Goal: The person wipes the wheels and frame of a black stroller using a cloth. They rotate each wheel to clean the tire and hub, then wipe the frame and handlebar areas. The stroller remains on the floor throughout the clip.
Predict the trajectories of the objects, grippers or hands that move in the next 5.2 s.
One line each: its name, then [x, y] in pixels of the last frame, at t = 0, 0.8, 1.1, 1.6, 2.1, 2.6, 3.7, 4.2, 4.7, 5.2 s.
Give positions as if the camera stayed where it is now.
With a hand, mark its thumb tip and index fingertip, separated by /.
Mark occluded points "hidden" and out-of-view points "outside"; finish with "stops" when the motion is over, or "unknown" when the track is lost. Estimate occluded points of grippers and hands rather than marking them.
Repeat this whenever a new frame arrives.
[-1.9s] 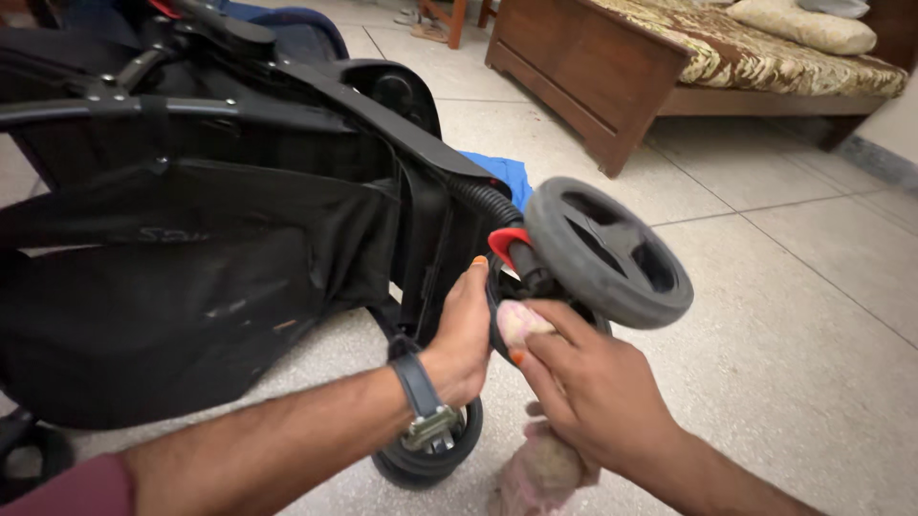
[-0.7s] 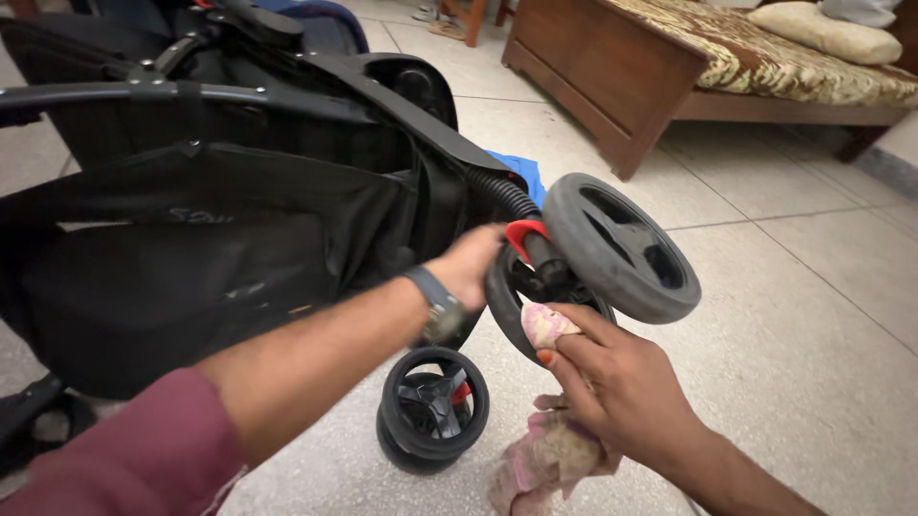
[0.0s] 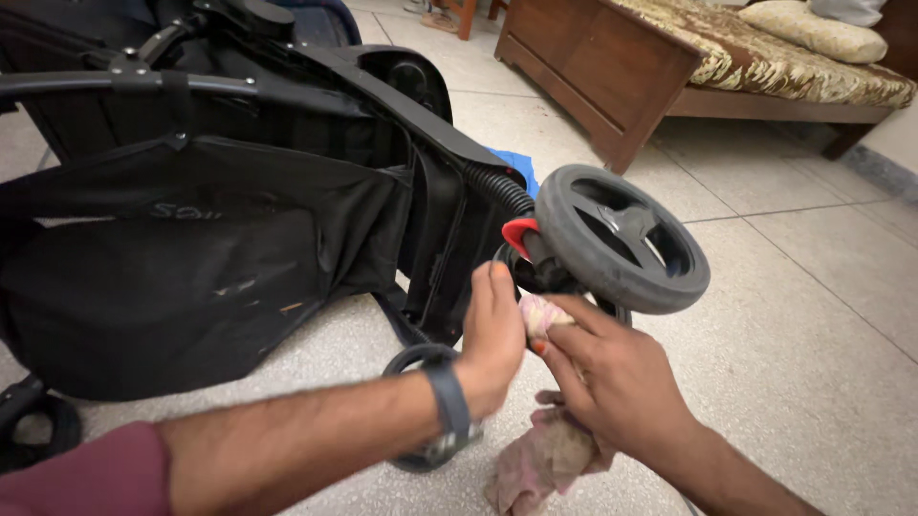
pink and beige patterned cloth: [552, 441] [553, 448] [552, 447] [549, 443] [553, 438] [538, 420] [551, 381] [566, 391] [556, 424] [531, 388]
black twin stroller wheel with red clip: [591, 268] [585, 273] [595, 264] [592, 262] [587, 266] [567, 271] [516, 273] [531, 297] [547, 291] [553, 285]
left hand: [501, 275]/[514, 277] [506, 215]/[535, 236] [498, 287]/[503, 281] [506, 302]/[520, 305] [507, 304]/[506, 293] [487, 267]/[482, 251] [530, 255]/[480, 171] [523, 273]/[485, 189] [510, 268]/[493, 219] [509, 271]/[499, 222]
right hand: [549, 357]/[547, 344] [546, 349]/[543, 333] [550, 344]/[547, 328] [551, 341]/[548, 330] [550, 344]/[543, 326] [545, 343]/[548, 328] [556, 312]/[558, 251] [573, 331]/[555, 264] [581, 351]/[547, 281] [546, 375]/[564, 328]

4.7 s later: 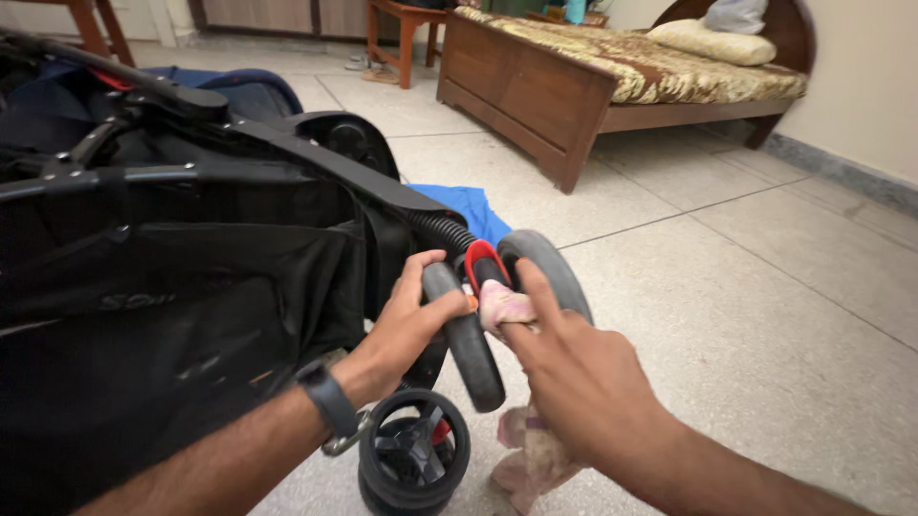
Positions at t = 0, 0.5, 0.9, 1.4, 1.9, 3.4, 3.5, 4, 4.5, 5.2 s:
pink and beige patterned cloth: [534, 437] [505, 407] [515, 417] [534, 403] [525, 385] [477, 393] [483, 404] [596, 352] [551, 371] [574, 333]
black twin stroller wheel with red clip: [505, 312] [510, 305] [500, 304] [492, 300] [484, 307] [483, 305] [484, 305] [496, 297] [512, 268] [507, 258]
left hand: [466, 298]/[446, 255] [465, 301]/[451, 256] [483, 327]/[445, 243] [483, 334]/[437, 235] [487, 339]/[434, 235] [472, 323]/[417, 240] [476, 324]/[420, 241] [470, 307]/[408, 241] [465, 385]/[477, 377] [437, 199]/[442, 219]
right hand: [544, 363]/[502, 304] [516, 392]/[526, 344] [509, 348]/[519, 288] [518, 318]/[501, 284] [521, 308]/[509, 267] [483, 292]/[499, 253] [505, 314]/[512, 275] [647, 250]/[622, 226] [506, 325]/[518, 293] [549, 247]/[583, 208]

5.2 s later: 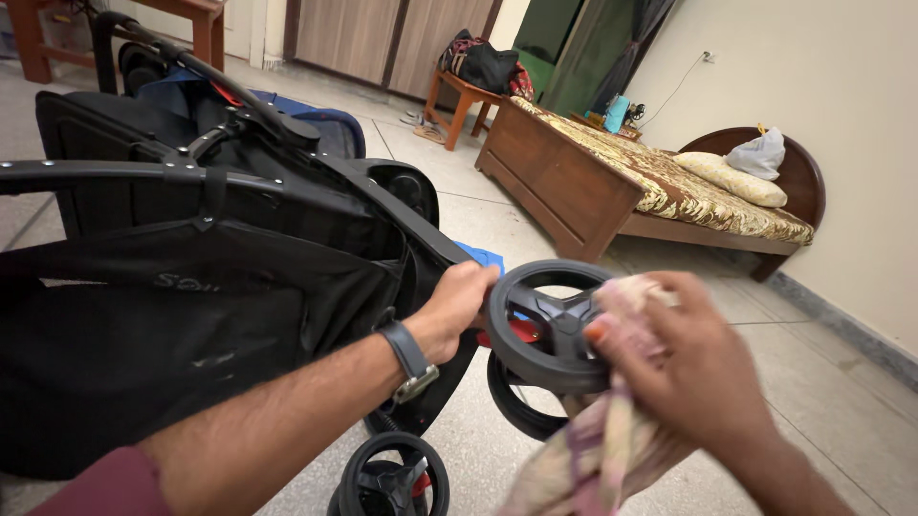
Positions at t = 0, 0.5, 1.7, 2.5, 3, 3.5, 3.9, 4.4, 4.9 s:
pink and beige patterned cloth: [605, 423] [576, 464] [476, 499] [702, 408] [625, 352] [626, 383] [624, 337] stops
black twin stroller wheel with red clip: [552, 341] [516, 382] [567, 345] [548, 361] [550, 349] [559, 363] [563, 368] stops
left hand: [498, 274]/[497, 292] [551, 305]/[524, 284] [547, 329]/[500, 247] [521, 323]/[507, 317] [510, 316]/[514, 299] [520, 315]/[517, 297] [523, 315]/[510, 309] stops
right hand: [599, 342]/[630, 315] [576, 369]/[566, 369] [510, 387]/[484, 402] [676, 279]/[663, 301] [533, 281]/[531, 270] [526, 289]/[526, 279] [523, 289]/[531, 277] [528, 295]/[523, 280] [522, 288]/[518, 269]

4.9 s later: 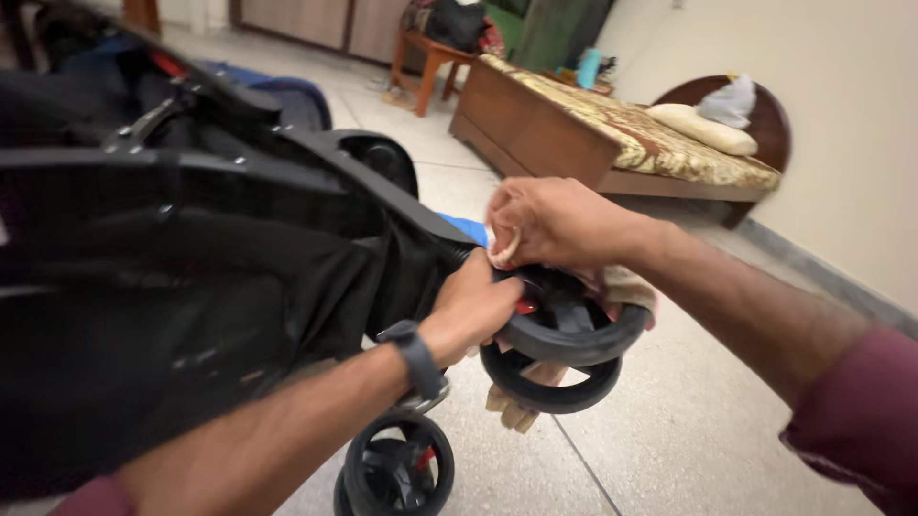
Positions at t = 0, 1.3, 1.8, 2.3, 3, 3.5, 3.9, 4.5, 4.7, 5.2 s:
pink and beige patterned cloth: [625, 291] [662, 331] [656, 344] [637, 337] [599, 323] [644, 313] [665, 311] [649, 326] [676, 379] [644, 388]
black twin stroller wheel with red clip: [562, 330] [567, 321] [564, 326] [555, 316] [564, 330] [560, 320] [562, 316] [557, 311] [554, 314] [558, 320]
left hand: [517, 277]/[507, 267] [526, 280]/[519, 274] [525, 283]/[514, 278] [528, 277]/[505, 274] [549, 270]/[545, 269] [518, 272]/[519, 263] [514, 269]/[511, 260] [508, 266]/[501, 256] [509, 267]/[492, 257] [541, 268]/[508, 256]
right hand: [515, 247]/[509, 226] [593, 258]/[601, 237] [597, 267]/[616, 248] [582, 251]/[593, 221] [521, 242]/[514, 223] [564, 251]/[572, 232] [592, 247]/[611, 234] [579, 244]/[605, 233] [628, 289]/[658, 289] [609, 275]/[617, 255]

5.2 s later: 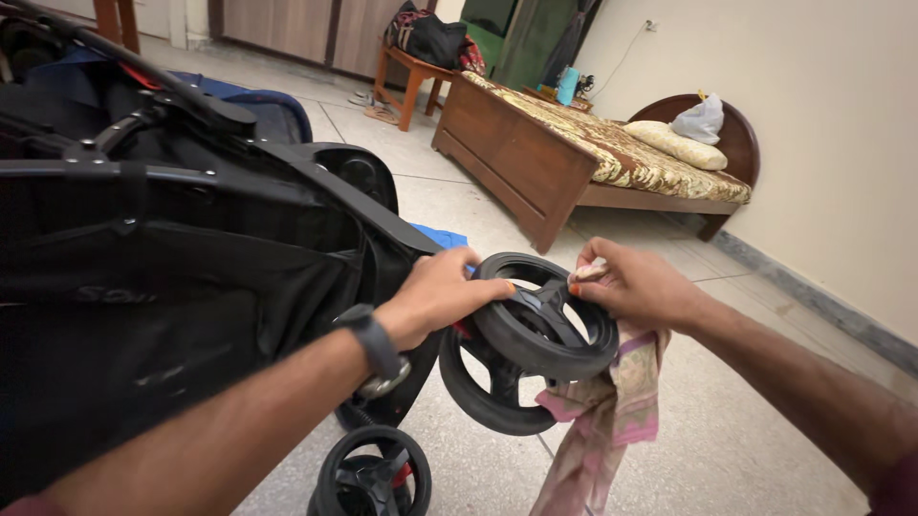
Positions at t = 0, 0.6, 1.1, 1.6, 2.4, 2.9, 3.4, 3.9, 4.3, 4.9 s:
pink and beige patterned cloth: [614, 401] [619, 335] [600, 354] [599, 315] [590, 372] [616, 379] [592, 381] [601, 337] [623, 334] [611, 351]
left hand: [510, 289]/[480, 277] [502, 284]/[496, 264] [502, 287]/[505, 263] [497, 290]/[503, 268] [498, 293]/[503, 266] [496, 290]/[492, 265] [501, 292]/[499, 273] [491, 290]/[494, 272] [491, 285]/[492, 269] [490, 285]/[487, 274]
right hand: [577, 293]/[584, 272] [552, 288]/[566, 273] [529, 262]/[544, 249] [520, 265]/[538, 249] [512, 256]/[525, 249] [582, 289]/[585, 294] [522, 254]/[526, 238] [499, 258]/[509, 242] [560, 264]/[579, 255] [554, 277]/[573, 268]

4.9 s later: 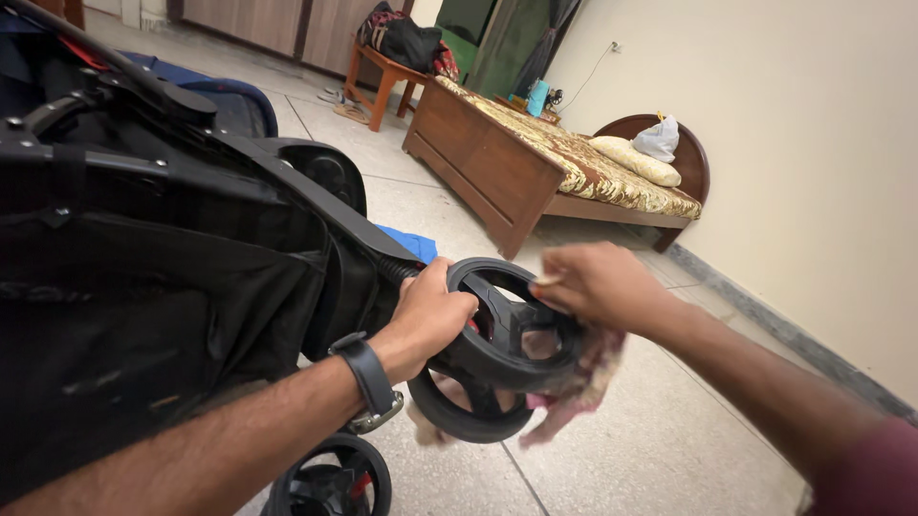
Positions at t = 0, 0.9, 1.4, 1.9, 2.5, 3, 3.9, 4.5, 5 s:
pink and beige patterned cloth: [588, 370] [597, 427] [616, 448] [569, 424] [527, 395] [553, 408] [602, 363] [550, 413] [555, 395]
black twin stroller wheel with red clip: [498, 344] [496, 342] [495, 336] [495, 340] [472, 334] [482, 338] [500, 336] [485, 336] [488, 338]
left hand: [468, 300]/[465, 288] [471, 295]/[473, 276] [468, 297]/[467, 280] [473, 291]/[476, 279] [423, 230]/[461, 254] [466, 256]/[468, 256] [465, 256]/[486, 258] [458, 253]/[480, 260] [467, 256]/[487, 260]
right hand: [534, 294]/[553, 285] [570, 342]/[594, 351] [565, 349]/[574, 344] [544, 363]/[543, 341] [453, 260]/[467, 251] [534, 328]/[551, 325] [544, 327]/[541, 327] [509, 291]/[519, 285] [504, 288]/[511, 284]

